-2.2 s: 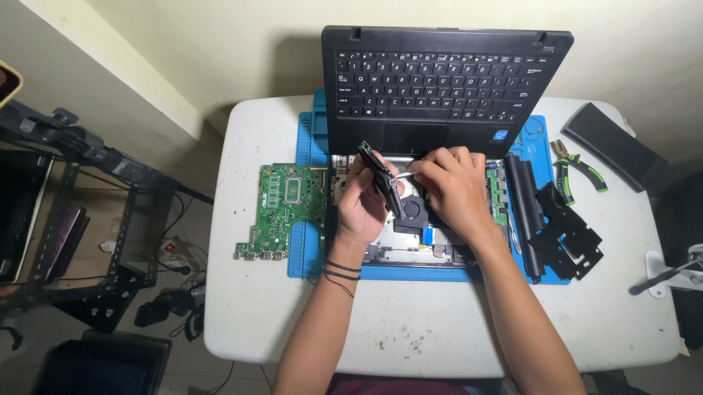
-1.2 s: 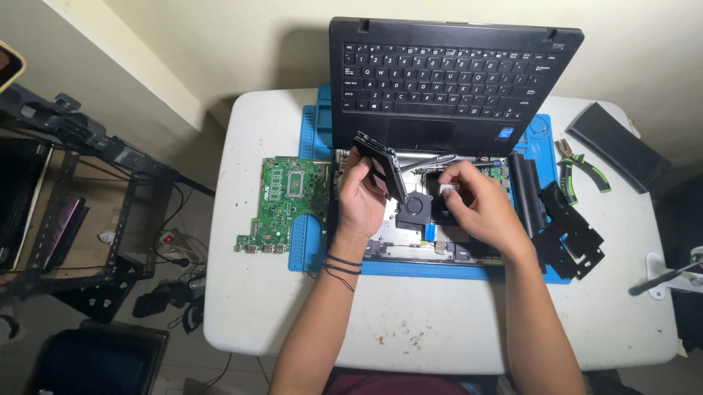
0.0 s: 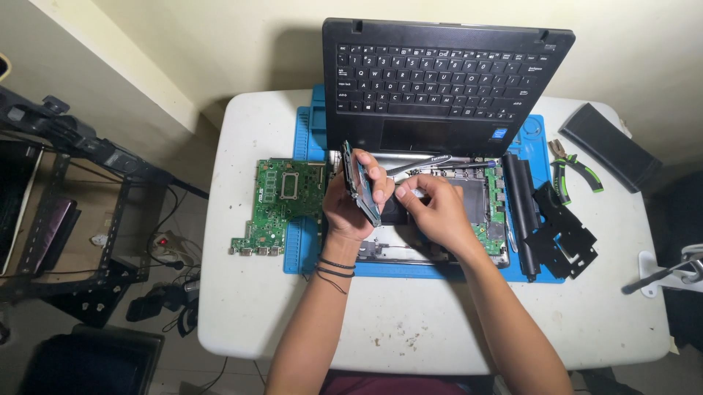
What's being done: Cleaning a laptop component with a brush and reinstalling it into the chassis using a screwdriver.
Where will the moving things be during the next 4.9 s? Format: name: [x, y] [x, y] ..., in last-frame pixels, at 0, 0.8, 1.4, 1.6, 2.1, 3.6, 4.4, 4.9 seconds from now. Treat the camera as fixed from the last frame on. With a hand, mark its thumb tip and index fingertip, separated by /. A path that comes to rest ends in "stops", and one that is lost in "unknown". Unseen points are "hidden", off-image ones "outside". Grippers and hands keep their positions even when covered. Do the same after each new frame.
black laptop hard drive in caddy: [361, 184] [393, 150] [425, 168] [446, 190] [453, 201] stops
black laptop cooling fan: [394, 211] [372, 209] [355, 208] stops
left hand: [347, 173]/[362, 161] [377, 157]/[373, 141] [421, 181]/[431, 197] [398, 186]/[407, 172] [422, 192]/[426, 180] [427, 205]/[438, 203] stops
right hand: [396, 192]/[402, 200] [425, 192]/[432, 154] [412, 197]/[444, 143] [446, 223]/[454, 165] [462, 232]/[461, 181] [464, 223]/[464, 180] [466, 222]/[464, 182] [469, 221]/[468, 181]

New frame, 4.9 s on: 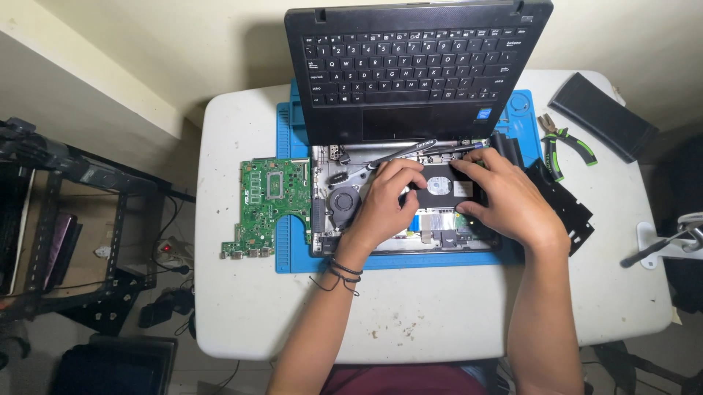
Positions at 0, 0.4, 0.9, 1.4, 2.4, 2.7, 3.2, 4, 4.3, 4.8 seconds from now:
screwdriver with blue cap: [450, 149] [450, 149] [450, 149] [450, 149] [450, 149] [450, 149] [423, 154] [437, 158] [452, 162] [458, 160]
left hand: [410, 193]/[424, 189] [415, 196]/[423, 186] [416, 197]/[423, 191] [415, 196]/[422, 190] [414, 195]/[421, 192] [413, 193]/[420, 191] [398, 181]/[410, 192] [393, 178]/[406, 163] [410, 175]/[414, 162] [409, 170]/[414, 162]
right hand: [459, 208]/[455, 166] [468, 208]/[467, 164] [469, 209]/[469, 166] [468, 208]/[468, 167] [468, 204]/[468, 166] [465, 199]/[464, 168] [429, 165]/[430, 152] [445, 158]/[444, 154] [455, 161]/[456, 160] [461, 160]/[470, 151]

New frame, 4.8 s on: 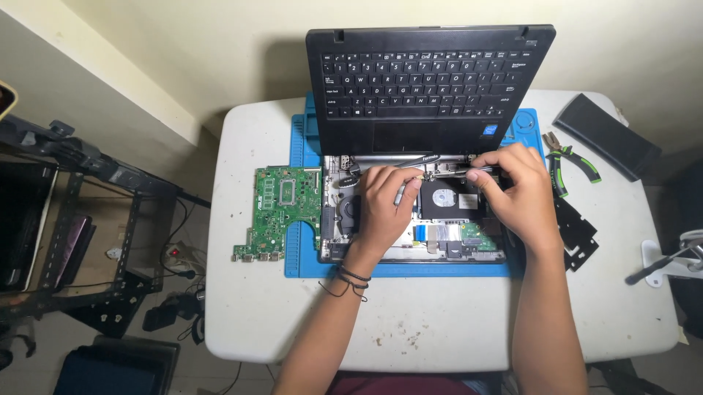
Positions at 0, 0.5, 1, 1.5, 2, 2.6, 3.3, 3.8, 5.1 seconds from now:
screwdriver with blue cap: [464, 172] [477, 161] [480, 161] [483, 163] [487, 165] [506, 158] [509, 160] [517, 164] [525, 170]
left hand: [417, 180]/[422, 173] [415, 179]/[420, 172] [421, 185]/[418, 174] [423, 186]/[424, 176] [426, 187]/[429, 186] [397, 173]/[400, 170] [404, 174]/[403, 172] [412, 177]/[411, 175] [417, 183]/[418, 182]
right hand: [467, 172]/[476, 164] [500, 148]/[498, 143] [508, 149]/[504, 141] [512, 154]/[510, 140] [510, 155]/[510, 145] [554, 146]/[546, 152] [555, 147]/[548, 154] [569, 152]/[561, 158] [575, 156]/[577, 159]

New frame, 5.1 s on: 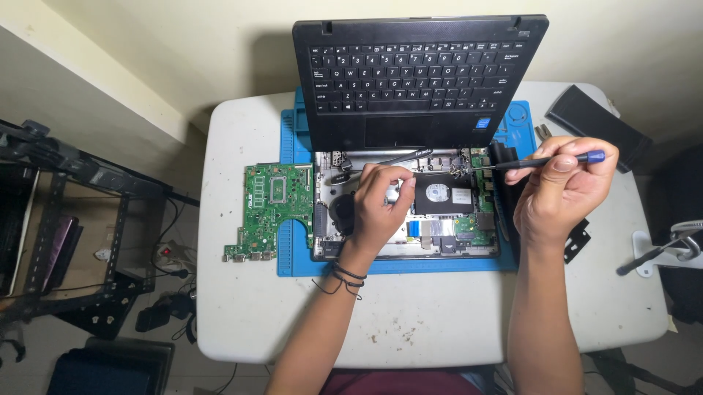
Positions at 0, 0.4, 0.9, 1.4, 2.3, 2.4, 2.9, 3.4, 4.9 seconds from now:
screwdriver with blue cap: [518, 165] [521, 161] [493, 161] [478, 156] [460, 135] [463, 133] [463, 135] [460, 137] [450, 139]
left hand: [410, 179]/[411, 178] [421, 192]/[420, 182] stops
right hand: [568, 150]/[571, 153] [555, 148]/[562, 151] [514, 152]/[520, 153] [494, 146]/[495, 145] [458, 111]/[465, 94] [477, 102]/[464, 86] [461, 114]/[465, 91] [466, 106]/[459, 93] [448, 106]/[455, 95]

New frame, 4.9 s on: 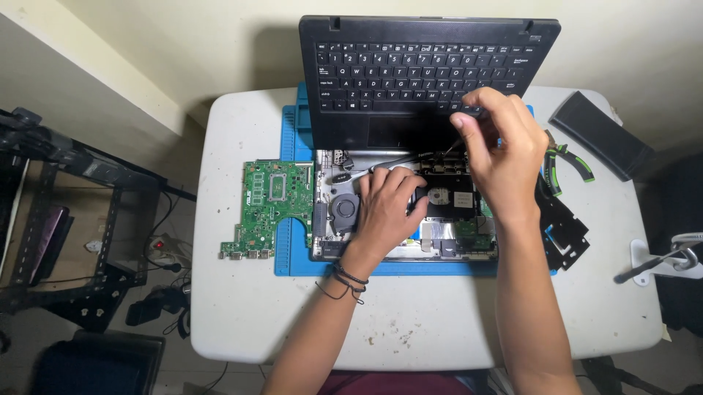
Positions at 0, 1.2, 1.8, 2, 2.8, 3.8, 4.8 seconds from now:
screwdriver with blue cap: [458, 142] [459, 139] [455, 142] [453, 141] [476, 144] [444, 164] [445, 163]
left hand: [425, 200]/[422, 187] [426, 199]/[423, 187] [425, 200]/[421, 186] [425, 200]/[422, 186] [423, 186]/[414, 183] [398, 170]/[401, 167] [402, 172]/[403, 171]
right hand: [457, 108]/[465, 97] [467, 111]/[470, 96] [450, 119]/[459, 113] [451, 116]/[460, 110] [528, 140]/[529, 136] [467, 169]/[462, 169] [466, 168]/[453, 161]

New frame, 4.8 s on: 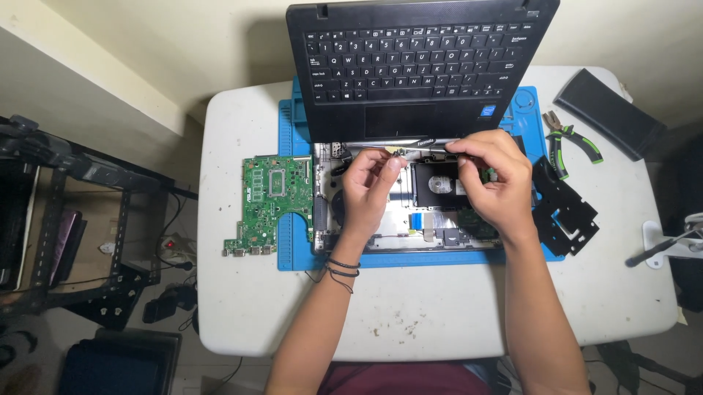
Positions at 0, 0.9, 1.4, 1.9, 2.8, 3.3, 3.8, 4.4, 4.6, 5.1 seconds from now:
screwdriver with blue cap: [442, 150] [436, 152] [429, 158] [431, 159] [487, 141] [516, 155] [529, 154] [549, 154] [535, 151] [523, 150]
left hand: [397, 161]/[399, 160] [397, 161]/[397, 150] [392, 157]/[398, 157] [393, 158]/[395, 159] [398, 168]/[395, 168] [408, 175]/[407, 175] [420, 181]/[422, 185] [429, 190]/[433, 180] [434, 200]/[439, 184] [432, 200]/[430, 194]
right hand: [463, 154]/[449, 147] [454, 156]/[444, 150] [451, 160]/[437, 161] [451, 162]/[438, 163] [514, 147]/[535, 148] [571, 145]/[557, 144] [577, 134]/[558, 142] [605, 143]/[588, 147] [569, 139]/[556, 146] [550, 138]/[540, 146]

